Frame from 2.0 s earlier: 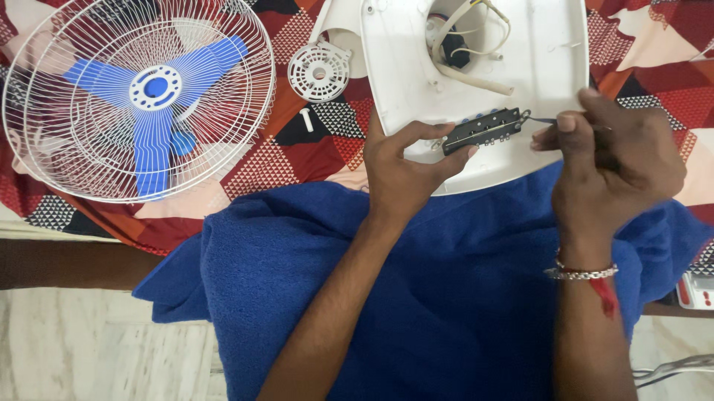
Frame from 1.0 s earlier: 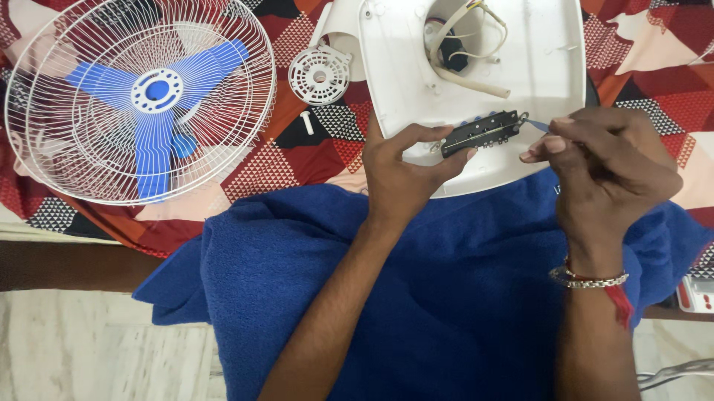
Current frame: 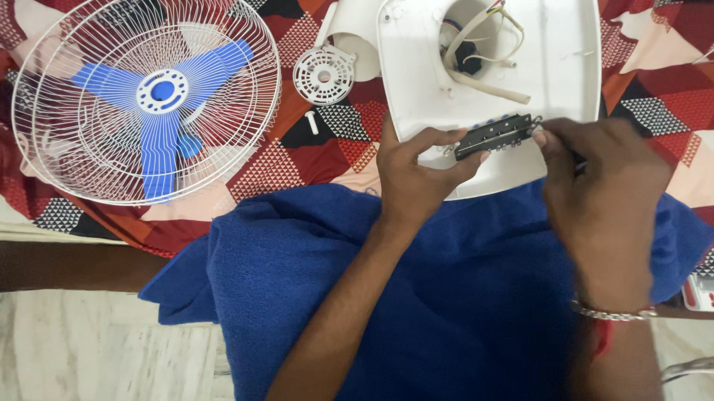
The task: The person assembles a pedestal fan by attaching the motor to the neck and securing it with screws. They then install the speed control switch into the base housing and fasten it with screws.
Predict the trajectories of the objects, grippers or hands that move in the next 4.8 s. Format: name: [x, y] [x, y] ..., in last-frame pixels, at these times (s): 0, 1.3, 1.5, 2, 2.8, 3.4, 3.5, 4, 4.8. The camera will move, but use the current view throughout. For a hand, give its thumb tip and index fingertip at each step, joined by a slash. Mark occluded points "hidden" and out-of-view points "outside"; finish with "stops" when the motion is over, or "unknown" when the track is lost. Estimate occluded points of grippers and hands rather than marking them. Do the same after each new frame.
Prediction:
small blue screwdriver: [576, 163] [545, 131] [554, 133] [546, 131] [562, 145] [569, 149] [556, 137] [565, 152] [576, 146]
right hand: [540, 131]/[556, 128] [542, 152]/[563, 132] [563, 150]/[578, 124] [553, 149]/[579, 139] [549, 140]/[568, 153] [559, 131]/[549, 154] [561, 140]/[556, 154] [551, 156]/[562, 149] [558, 136]/[567, 140]

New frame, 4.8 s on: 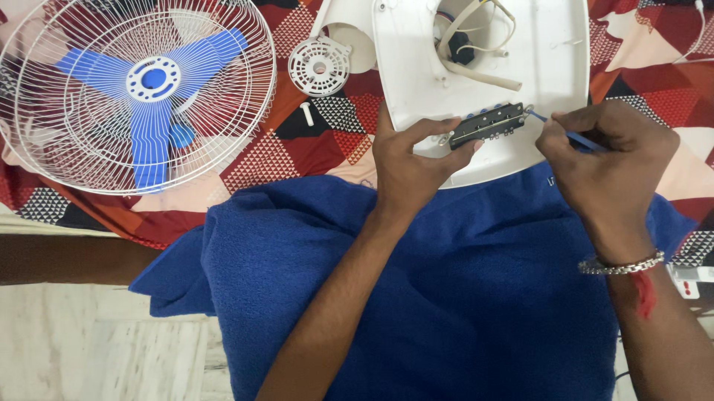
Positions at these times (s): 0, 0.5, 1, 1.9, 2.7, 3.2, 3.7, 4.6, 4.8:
small blue screwdriver: [569, 134] [540, 117] [535, 116] [536, 119] [626, 134] [611, 152] [570, 158] [681, 120] [628, 126]
left hand: [473, 143]/[454, 126] [475, 142]/[456, 126] [474, 144]/[455, 125] [475, 148]/[456, 127] [474, 145]/[456, 123] [462, 128]/[435, 84] [465, 121]/[412, 68] [460, 104]/[435, 65] [453, 107]/[430, 66]
right hand: [552, 124]/[560, 128] [552, 140]/[549, 123] [551, 152]/[551, 123] [558, 155]/[550, 120] [599, 126]/[599, 129] [605, 156]/[599, 153] [556, 162]/[571, 158] [637, 127]/[626, 116] [585, 114]/[591, 110]

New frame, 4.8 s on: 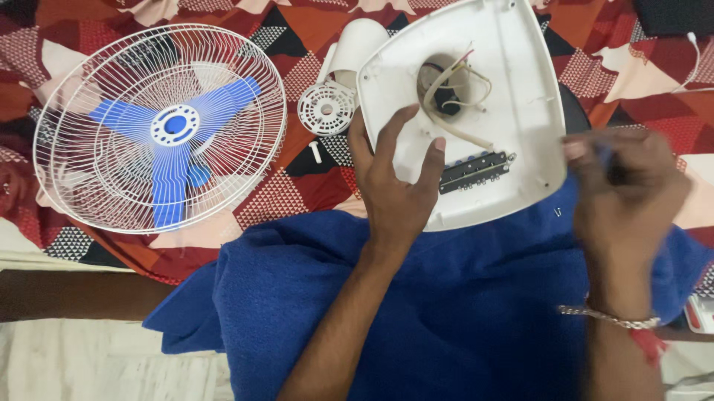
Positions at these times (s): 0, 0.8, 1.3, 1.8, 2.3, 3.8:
small blue screwdriver: [608, 158] [567, 172] [570, 173] [572, 175] [570, 177] hidden
white fan base housing: [463, 116] [472, 111] [476, 111] [477, 112] [475, 114] [484, 109]
black speed control switch: [473, 173] [499, 176] stops
wire bundle with black capacitor: [451, 96] [472, 88] [477, 115] [483, 143] [491, 140] [471, 113]
left hand: [439, 144]/[416, 110] [464, 98]/[465, 94] [516, 163]/[483, 130] [519, 157]/[478, 134] [533, 162]/[475, 127] [440, 125]/[453, 98]
right hand: [567, 147]/[571, 144] [534, 147]/[541, 141] [541, 149]/[545, 141] [541, 150]/[545, 142] [540, 152]/[544, 144] [553, 145]/[568, 147]

